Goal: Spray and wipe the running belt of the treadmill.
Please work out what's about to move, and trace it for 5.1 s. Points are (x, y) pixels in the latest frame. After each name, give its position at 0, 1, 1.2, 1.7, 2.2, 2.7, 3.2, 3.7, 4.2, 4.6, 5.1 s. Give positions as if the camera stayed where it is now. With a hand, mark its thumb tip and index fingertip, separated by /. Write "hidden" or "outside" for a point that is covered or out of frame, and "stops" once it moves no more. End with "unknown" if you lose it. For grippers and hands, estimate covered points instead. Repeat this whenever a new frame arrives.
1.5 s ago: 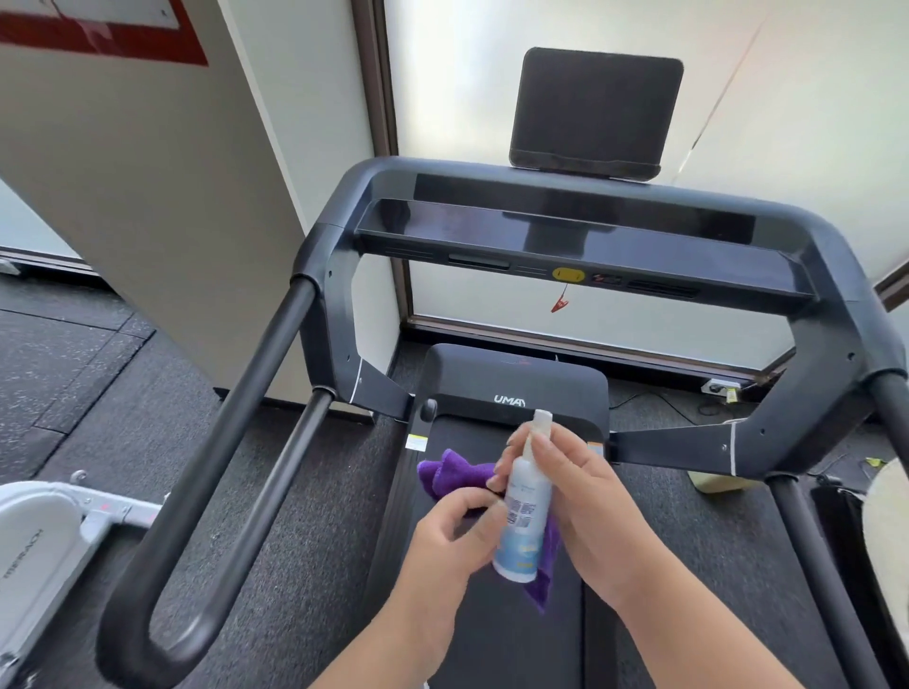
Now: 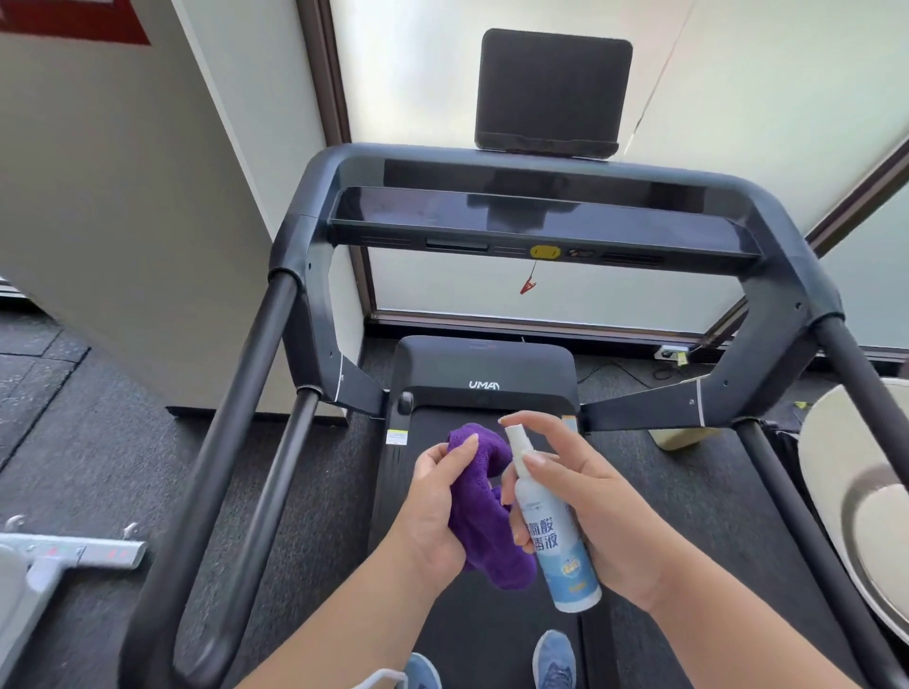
white and blue spray bottle: (554, 533) (601, 502) (594, 497) (556, 490) (553, 471) (595, 443) (556, 467) (489, 468) (481, 456) (484, 457) (473, 441)
purple cloth: (483, 504) (479, 499) (477, 490) (466, 486) (459, 497) (477, 479) (462, 472) (445, 474) (452, 477) (454, 476) (450, 483)
left hand: (480, 444)/(474, 449) (474, 434)/(464, 441) (470, 427)/(462, 438) (461, 431)/(455, 436) (452, 440)/(444, 449) (450, 437)/(460, 447) (463, 438)/(436, 446) (442, 455)/(438, 462) (450, 463)/(448, 462) (447, 467)/(438, 461) (443, 482)/(431, 473)
right hand: (516, 456)/(496, 426) (553, 428)/(504, 397) (548, 399)/(498, 400) (534, 402)/(515, 407) (561, 396)/(554, 406) (579, 384)/(572, 393) (548, 419)/(547, 431) (492, 440)/(489, 451) (474, 436)/(469, 445) (472, 428)/(476, 452) (458, 416)/(463, 433)

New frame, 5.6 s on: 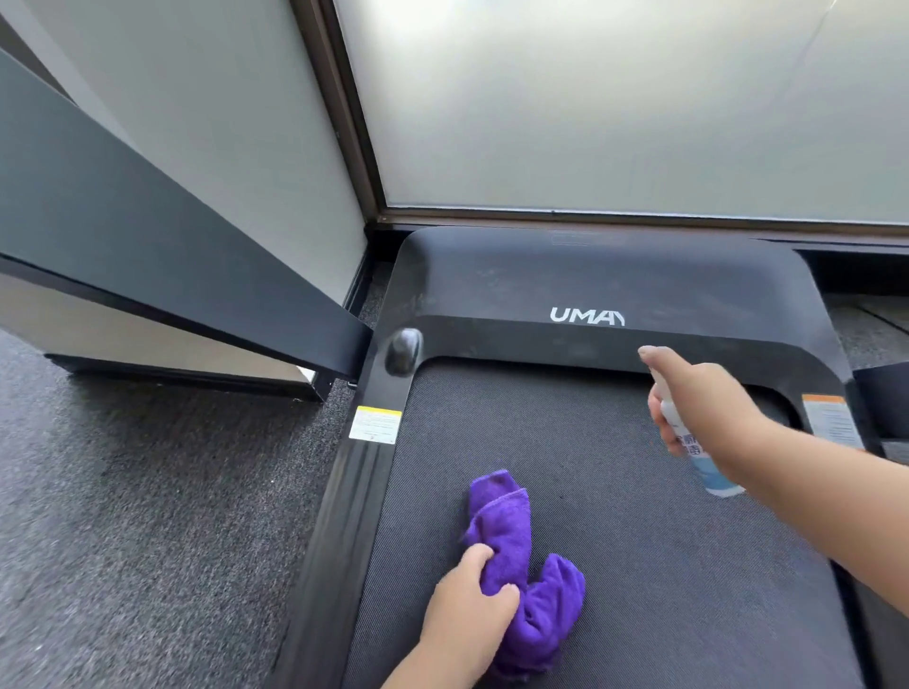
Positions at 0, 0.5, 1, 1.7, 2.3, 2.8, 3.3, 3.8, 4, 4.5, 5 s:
white and blue spray bottle: (695, 445) (858, 536) (751, 470) (707, 513) outside (699, 481) (778, 534) outside (792, 508) (595, 538) (514, 523)
purple cloth: (520, 580) (669, 649) (663, 586) outside outside outside outside outside outside outside outside
left hand: (512, 584)/(501, 551) outside/(599, 674) (608, 599)/(582, 540) outside outside outside outside/(655, 680) outside outside (628, 561)/(609, 531) (540, 534)/(524, 504)
right hand: (645, 352)/(654, 404) (843, 442)/(832, 478) (721, 372)/(720, 434) (661, 430)/(669, 485) (884, 500)/(896, 575) (645, 378)/(667, 465) (727, 429)/(738, 507) outside/(885, 469) (770, 422)/(755, 488) (575, 509)/(561, 512) outside

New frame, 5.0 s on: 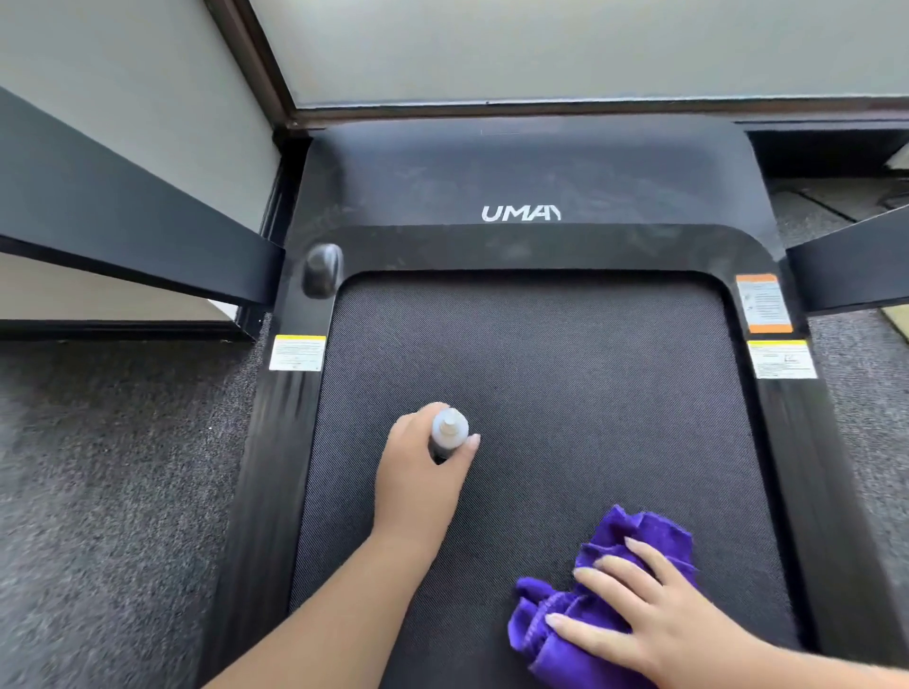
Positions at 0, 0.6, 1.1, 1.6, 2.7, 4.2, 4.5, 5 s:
white and blue spray bottle: (447, 433) (448, 431) (399, 411) (360, 428) (377, 454) (402, 479) (415, 447) (368, 466)
purple cloth: (596, 604) (557, 480) (628, 333) (534, 318) (484, 319) (340, 389) (530, 366) (641, 390)
left hand: (475, 441)/(457, 413) (476, 437)/(458, 415) (425, 416)/(407, 390) (386, 433)/(371, 426) (403, 459)/(378, 459) (429, 479)/(407, 467) (441, 446)/(421, 436) (396, 475)/(351, 435)
right hand: (607, 626)/(552, 606) (584, 517)/(556, 466) (631, 346)/(659, 297) (540, 338)/(572, 282) (541, 332)/(488, 301) (408, 382)/(392, 359) (560, 365)/(550, 339) (651, 414)/(665, 394)

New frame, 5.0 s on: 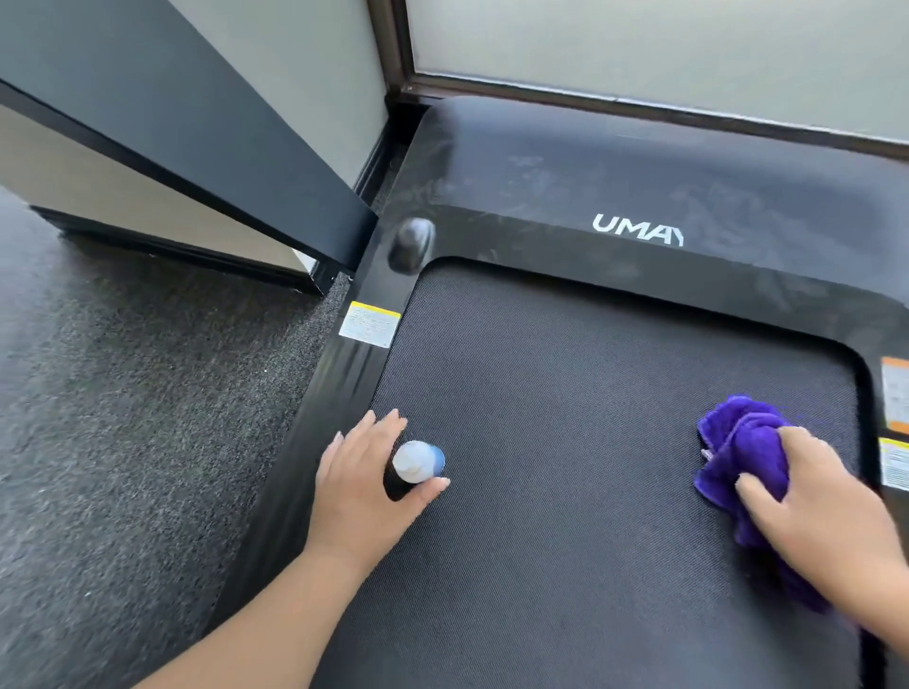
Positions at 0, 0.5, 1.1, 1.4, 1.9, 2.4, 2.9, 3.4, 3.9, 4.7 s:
purple cloth: (753, 469) (492, 373) (492, 372) (489, 370) (491, 369) (746, 437) (725, 442) (476, 393) (727, 476) (782, 496)
left hand: (445, 479)/(406, 422) (450, 491)/(408, 422) (455, 491)/(416, 415) (442, 502)/(405, 440) (447, 491)/(413, 412) (453, 492)/(409, 411) (455, 474)/(436, 451) (435, 483)/(430, 446) (437, 479)/(419, 459) (441, 484)/(429, 432)
right hand: (740, 490)/(765, 473) (448, 405)/(442, 349) (464, 403)/(456, 346) (459, 405)/(452, 349) (461, 403)/(450, 352) (731, 466)/(739, 411) (696, 451)/(718, 421) (458, 432)/(434, 379) (742, 517)/(753, 453) (769, 540)/(784, 498)

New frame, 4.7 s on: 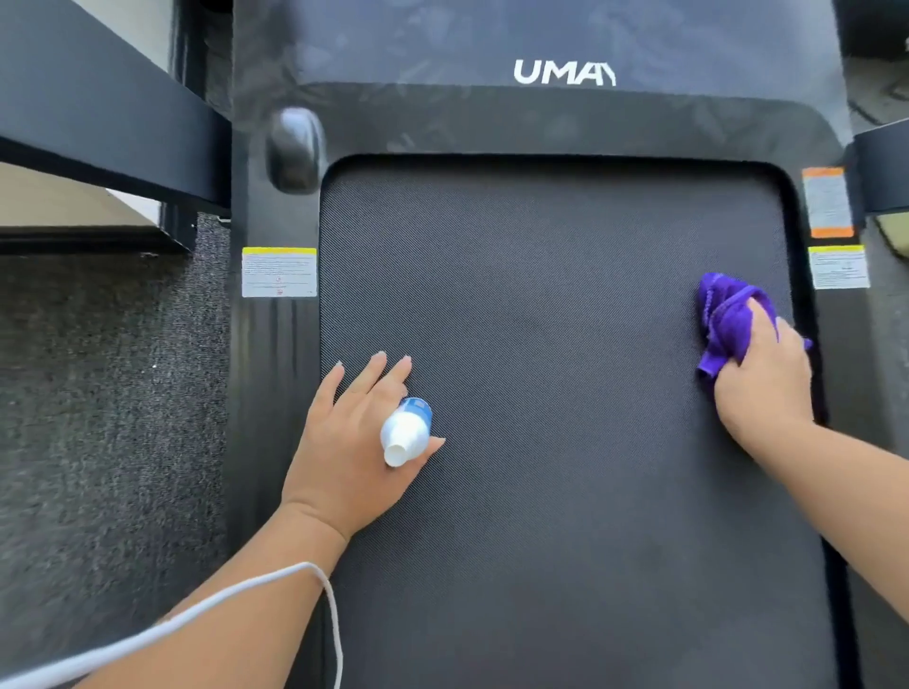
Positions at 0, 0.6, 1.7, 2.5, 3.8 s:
white and blue spray bottle: (408, 430) (408, 425) (395, 421) (378, 403) outside
purple cloth: (736, 327) (584, 329) (453, 325) (758, 356) (635, 391)
left hand: (435, 428)/(399, 377) (437, 427)/(397, 382) (434, 419)/(393, 396) (425, 423)/(394, 402) outside/(495, 683)
right hand: (732, 368)/(736, 327) (565, 349)/(556, 285) (416, 368)/(393, 307) (740, 379)/(753, 334) (615, 428)/(593, 377)

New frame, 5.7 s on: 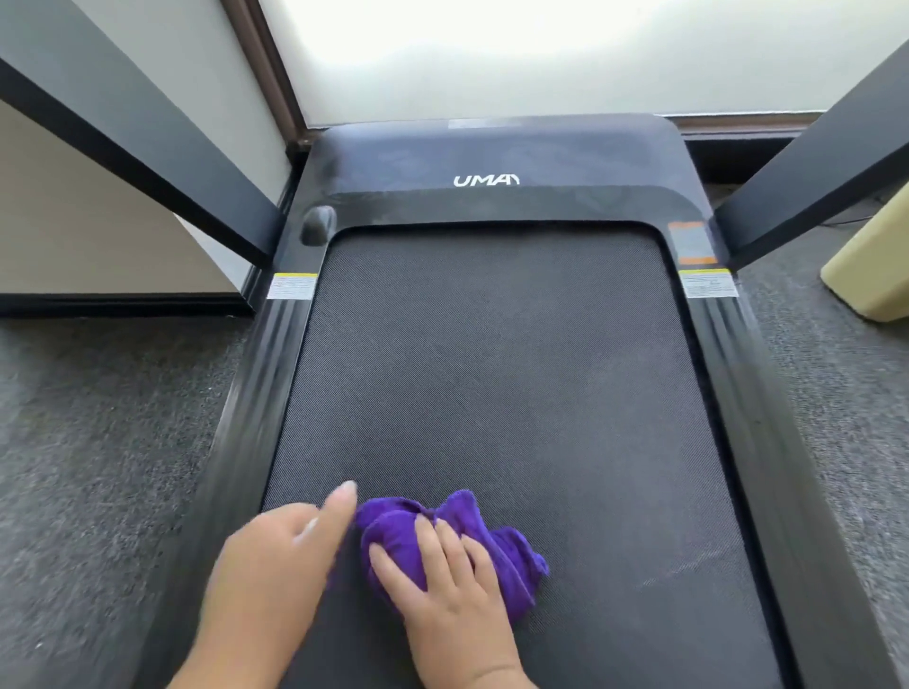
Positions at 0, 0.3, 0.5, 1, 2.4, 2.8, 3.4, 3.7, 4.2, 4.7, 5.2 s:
white and blue spray bottle: (308, 528) (218, 613) (337, 564) (404, 491) (273, 561) (265, 560) (258, 561) (258, 559) (259, 550) (261, 565) (261, 567)
purple cloth: (443, 551) (444, 552) (448, 551) hidden (362, 469) (444, 457) (668, 466) (539, 506) (346, 505) (513, 512) (604, 521)
left hand: (355, 479)/(330, 556) (229, 535)/(218, 628) (344, 495)/(334, 572) (450, 477)/(417, 505) (289, 580)/(258, 520) stops
right hand: (351, 647)/(311, 601) (422, 633)/(382, 563) (417, 623)/(383, 557) unknown

